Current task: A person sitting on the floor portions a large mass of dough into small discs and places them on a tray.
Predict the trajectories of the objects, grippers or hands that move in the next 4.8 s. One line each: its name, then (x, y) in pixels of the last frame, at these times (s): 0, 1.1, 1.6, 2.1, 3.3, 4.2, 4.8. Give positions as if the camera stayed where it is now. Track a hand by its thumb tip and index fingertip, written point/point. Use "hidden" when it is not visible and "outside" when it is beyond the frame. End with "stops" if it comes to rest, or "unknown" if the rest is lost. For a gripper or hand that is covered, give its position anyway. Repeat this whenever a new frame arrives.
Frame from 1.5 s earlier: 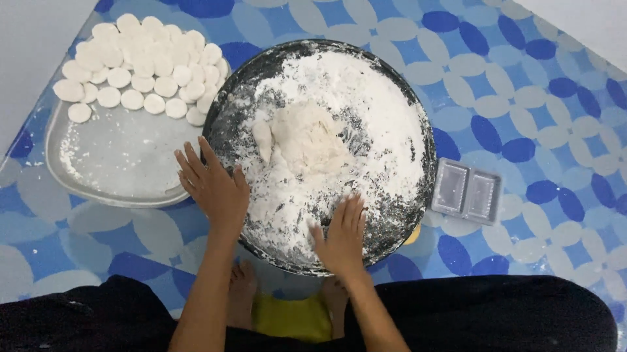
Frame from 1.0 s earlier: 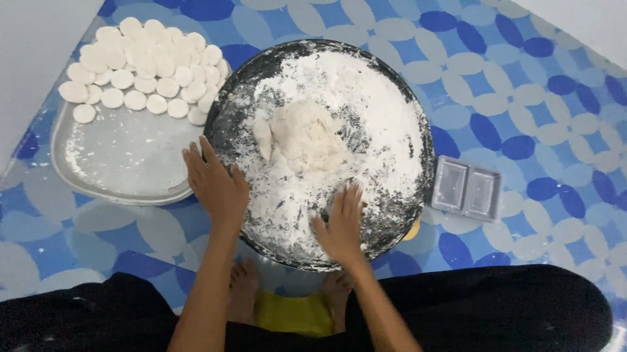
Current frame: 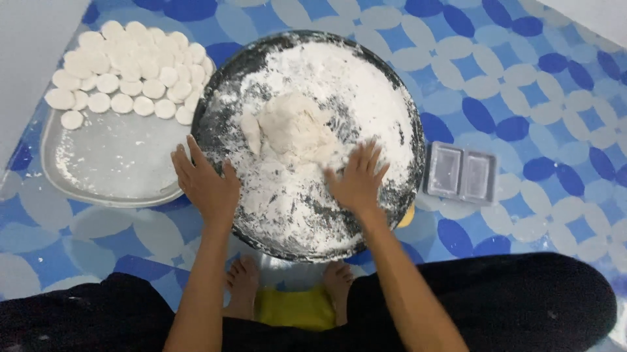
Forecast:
small piece of white dough: hidden hidden hidden hidden hidden (363, 165) (329, 182)
left hand: (224, 160)/(188, 137) (230, 157)/(189, 139) (231, 158)/(190, 140) (230, 157)/(189, 141) (226, 155)/(186, 139) (299, 183)/(302, 155) (324, 185)/(325, 176)
right hand: (325, 167)/(358, 145) (310, 183)/(339, 152) (314, 188)/(340, 157) (321, 186)/(346, 156) (319, 193)/(345, 159) (361, 182)/(368, 165) (345, 190)/(344, 175)

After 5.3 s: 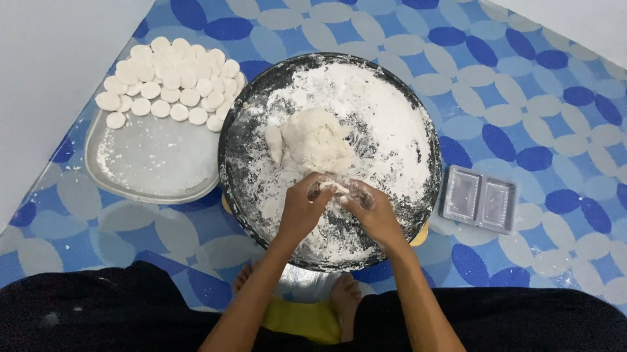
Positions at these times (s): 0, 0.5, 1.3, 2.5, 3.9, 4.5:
small piece of white dough: (337, 190) (343, 189) (343, 192) (337, 183) (354, 192) (347, 227)
left hand: (331, 185)/(329, 178) (331, 187)/(329, 175) (327, 179)/(334, 185) (329, 182)/(320, 169) (356, 198)/(340, 163) (320, 170)/(332, 169)
right hand: (343, 201)/(342, 186) (357, 193)/(358, 185) (360, 185)/(353, 180) (346, 192)/(346, 181) (376, 179)/(369, 151) (344, 226)/(356, 159)

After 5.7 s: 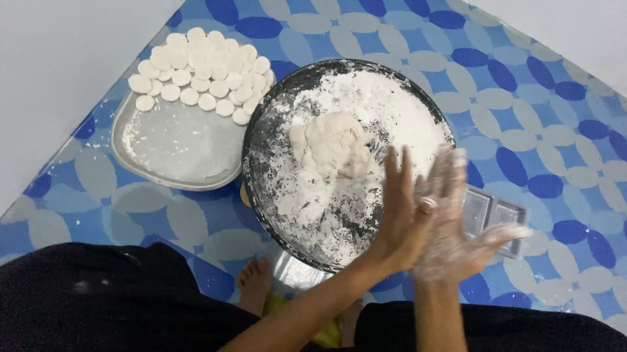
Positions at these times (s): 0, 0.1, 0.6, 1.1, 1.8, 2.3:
small piece of white dough: hidden hidden (432, 232) hidden hidden (399, 238)
left hand: (428, 202)/(409, 154) (441, 212)/(419, 156) (402, 198)/(420, 178) (431, 181)/(405, 138) (417, 186)/(412, 147) (367, 183)/(387, 166)
right hand: (507, 234)/(464, 153) (530, 230)/(487, 153) (497, 233)/(498, 146) (470, 274)/(455, 169) (478, 279)/(469, 172) (396, 243)/(451, 167)

